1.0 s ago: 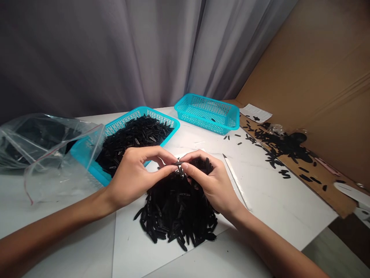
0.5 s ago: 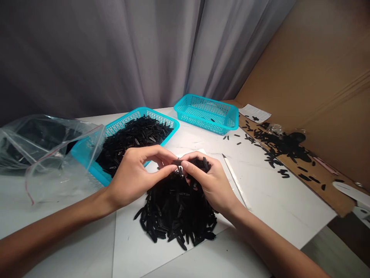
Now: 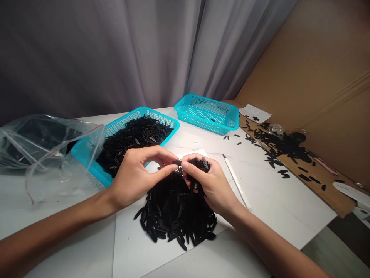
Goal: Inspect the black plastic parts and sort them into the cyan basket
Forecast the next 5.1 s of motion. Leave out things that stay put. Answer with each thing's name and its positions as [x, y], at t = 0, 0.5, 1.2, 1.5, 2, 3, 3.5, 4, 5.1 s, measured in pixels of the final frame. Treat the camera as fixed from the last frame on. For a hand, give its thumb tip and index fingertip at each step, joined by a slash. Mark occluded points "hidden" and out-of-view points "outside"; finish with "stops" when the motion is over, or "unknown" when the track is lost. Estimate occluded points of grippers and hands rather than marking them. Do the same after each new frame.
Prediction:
handful of black plastic parts: [199, 169] [199, 171] [199, 173] [198, 172] [200, 175] [201, 174] [201, 180] [199, 178] [196, 182]
left hand: [178, 166]/[178, 162] [178, 161]/[178, 163] [178, 162]/[177, 156] [175, 162]/[177, 163] [161, 184]/[184, 182] [179, 165]/[180, 165] [180, 165]/[180, 165] [155, 137]/[154, 133] [173, 164]/[172, 165]
right hand: [181, 160]/[180, 166] [180, 162]/[182, 170] [182, 161]/[186, 170] [181, 161]/[183, 168] [181, 165]/[184, 176] [183, 161]/[185, 167] [185, 163]/[190, 172] [188, 153]/[178, 163] [179, 162]/[181, 179]

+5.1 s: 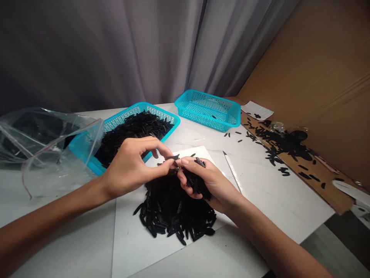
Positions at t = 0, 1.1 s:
handful of black plastic parts: [197, 178] [198, 166]
left hand: [173, 161]/[172, 161] [178, 159]/[181, 159]

